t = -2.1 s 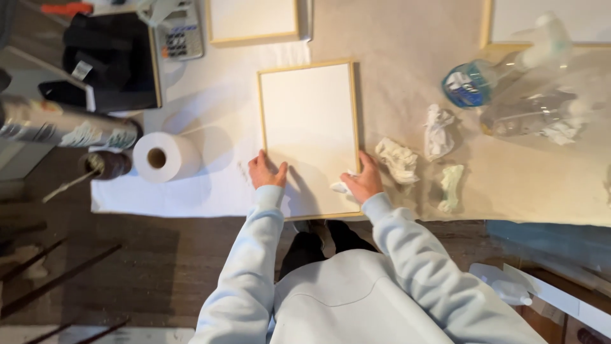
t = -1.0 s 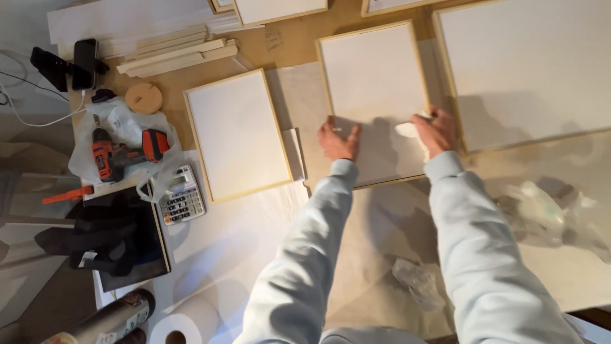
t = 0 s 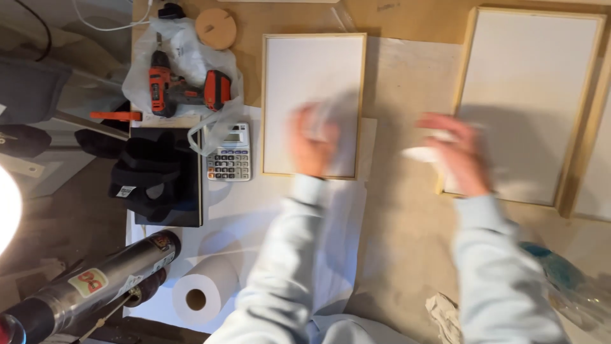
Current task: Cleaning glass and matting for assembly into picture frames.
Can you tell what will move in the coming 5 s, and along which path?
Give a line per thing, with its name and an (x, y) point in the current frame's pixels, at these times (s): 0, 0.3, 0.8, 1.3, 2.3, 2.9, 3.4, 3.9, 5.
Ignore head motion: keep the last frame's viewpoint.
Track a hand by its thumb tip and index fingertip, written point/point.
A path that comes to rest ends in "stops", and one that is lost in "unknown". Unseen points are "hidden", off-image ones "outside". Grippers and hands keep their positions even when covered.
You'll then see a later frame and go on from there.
light wooden frame border: (313, 105) (318, 106) (348, 155) (340, 248) (388, 302) (386, 328) (381, 156) (385, 93) (374, 102)
white backing board: (313, 96) (318, 106) (348, 154) (338, 241) (399, 283) (460, 305) (496, 332) (466, 290) outside
clear glass pane: hidden hidden hidden (341, 252) hidden (464, 317) (496, 332) (465, 288) outside
folded white paper towel: (425, 153) (359, 157) (390, 230) (382, 293) outside outside outside outside outside
left hand: (340, 130)/(325, 106) (276, 121)/(267, 109) (295, 180)/(285, 161) (307, 284)/(291, 262) (397, 323)/(381, 285) (372, 313)/(357, 279) (334, 157)/(332, 149) (340, 107)/(333, 103) (357, 287)/(359, 280)
right hand: (431, 145)/(428, 120) (356, 146)/(364, 122) (390, 218)/(399, 183) (381, 287)/(384, 258) outside/(422, 328) outside outside outside/(513, 343) outside

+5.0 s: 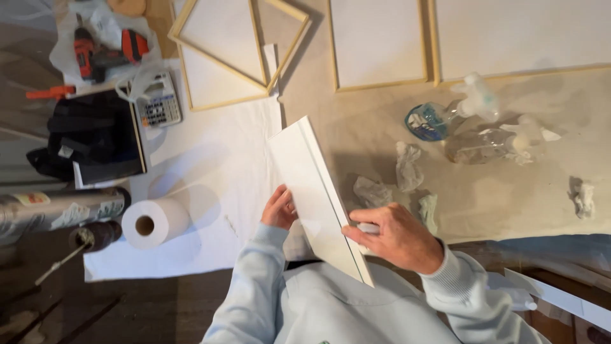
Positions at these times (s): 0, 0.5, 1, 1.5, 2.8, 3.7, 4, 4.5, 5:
white backing board: (323, 196) (340, 64) (362, 1) (368, 40) stops
clear glass pane: (313, 203) (240, 210) (204, 193) (224, 204) (279, 224) (321, 255) (326, 243) (294, 247) (294, 247)
folded white paper towel: (368, 229) (387, 136) (350, 73) (412, 170) (525, 293) (514, 298) (477, 299) outside outside
left hand: (284, 193)/(285, 187) (201, 223)/(202, 209) (176, 221)/(178, 208) (196, 216)/(198, 204) (295, 262)/(279, 256) (346, 269)/(330, 266) (345, 274)/(338, 260) outside/(286, 328) outside
right hand: (346, 227)/(372, 239) (376, 118)/(375, 120) (362, 44)/(363, 48) (408, 133)/(418, 140) (535, 294)/(542, 281) (523, 295)/(524, 283) (488, 301)/(488, 284) outside outside

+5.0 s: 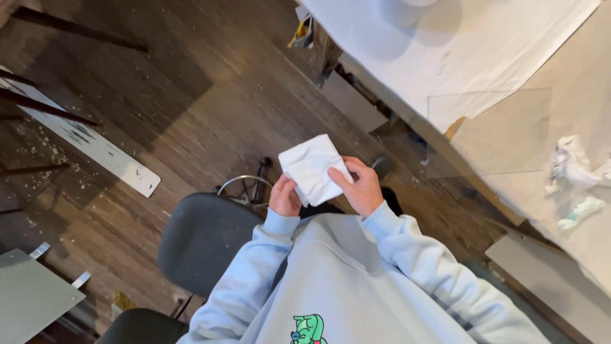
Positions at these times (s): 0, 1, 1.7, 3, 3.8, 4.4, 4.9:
folded white paper towel: (315, 169) (276, 188) (314, 185) (316, 156) (399, 184) (422, 184) (467, 183)
cardboard box of trash: (358, 96) (358, 96) (373, 81) (343, 98) stops
left hand: (294, 179)/(295, 168) (271, 197)/(271, 196) (312, 192)/(312, 191) (311, 166)/(305, 155) (367, 183)/(375, 164) (386, 180)/(397, 161) (355, 131)/(354, 125)
right hand: (328, 173)/(334, 174) (349, 95)/(350, 96) (364, 97)/(369, 84) (355, 148)/(348, 141) (460, 197)/(447, 192) (460, 209)/(460, 175) (475, 196)/(482, 184)

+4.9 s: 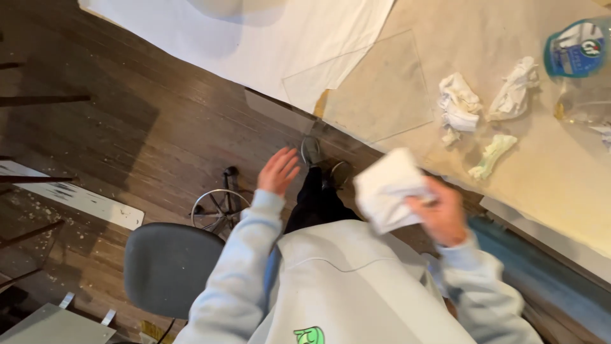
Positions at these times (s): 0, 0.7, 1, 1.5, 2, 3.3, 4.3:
clear glass pane: (358, 96) (342, 102) outside outside (402, 65) (398, 68) (393, 86)
folded white paper towel: (391, 189) (454, 192) (461, 160) (478, 149) (601, 40) (354, 54) (350, 80)
clear spray bottle: (584, 107) (584, 107) (584, 107) (584, 107) (584, 107) (584, 107) (589, 148)
left hand: (282, 157)/(284, 148) (286, 124)/(285, 111) (62, 88)/(70, 53) outside (381, 72)/(380, 66) (349, 70)/(347, 50) (342, 68)/(327, 87)
right hand: (402, 202)/(407, 187) (473, 206)/(475, 180) (482, 172)/(481, 147) (500, 157)/(495, 134) outside outside outside

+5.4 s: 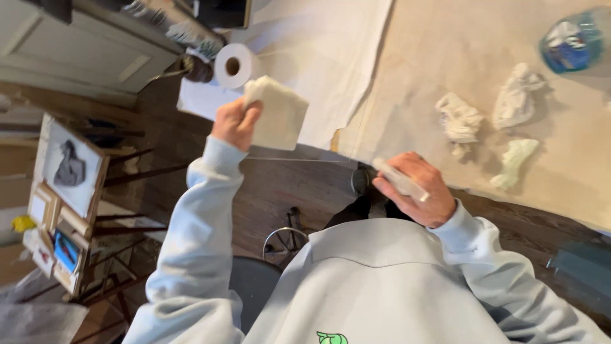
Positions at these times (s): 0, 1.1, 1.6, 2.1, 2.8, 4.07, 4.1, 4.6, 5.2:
clear glass pane: (305, 110) (216, 229) (218, 238) (301, 171) (332, 126) (327, 126) (327, 127) (338, 116) (336, 106)
folded white paper towel: (275, 115) (196, 268) (199, 283) (285, 188) (295, 132) (299, 137) (298, 138) (318, 129) (300, 120)
clear spray bottle: (399, 186) (269, 239) (375, 162) (470, 40) (445, 38) stops
crumpled white tissue: (459, 118) (459, 118) (459, 118) (459, 118) (440, 75) (413, 72) stops
small tissue wad: (459, 150) (459, 150) (459, 150) (459, 150) hidden (391, 81) (390, 81) (254, 74) (289, 95)
left hand: (259, 109)/(254, 121) (176, 277)/(179, 280) (179, 292)/(180, 288) (264, 193)/(266, 188) (285, 130)/(284, 140) (282, 129)/(287, 131) (281, 130)/(288, 130) (282, 133)/(288, 129) (287, 126)/(297, 119)
right hand: (374, 178)/(380, 176) (274, 232)/(279, 229) (379, 132)/(388, 133) (454, 11)/outside (444, 103)/(440, 88) (391, 97)/(392, 85) (391, 97)/(392, 85) (273, 91)/(266, 81) (296, 116)/(292, 105)

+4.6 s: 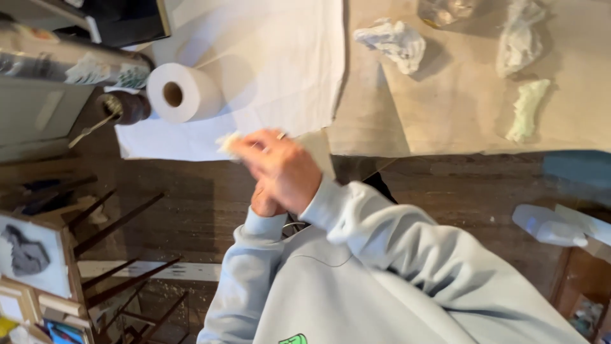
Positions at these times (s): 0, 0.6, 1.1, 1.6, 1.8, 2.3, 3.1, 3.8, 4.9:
clear glass pane: (329, 129) (325, 120) (326, 127) (336, 124) (335, 120) (329, 117) (322, 127) (315, 122) (318, 137)
folded white paper towel: (313, 151) (291, 152) (302, 158) (308, 157) (302, 152) (303, 149) (296, 157) (283, 161) (303, 161)
small tissue wad: (227, 143) (275, 143) (370, 112) (415, 115) (324, 162) (394, 132) (252, 186) (284, 149) (212, 150)
left hand: (275, 171)/(280, 165) (279, 165)/(287, 152) (275, 163)/(286, 150) (281, 161)/(291, 147) (278, 156)/(286, 144) (274, 151)/(287, 143) (267, 167)/(281, 154) (262, 165)/(277, 158) (262, 172)/(279, 165)
right hand: (256, 149)/(244, 142) (291, 161)/(283, 153) (374, 129)/(368, 116) (415, 128)/(411, 116) (339, 177)/(329, 170) (393, 148)/(391, 141) (286, 197)/(272, 191) (317, 157)/(308, 143) (246, 156)/(229, 146)

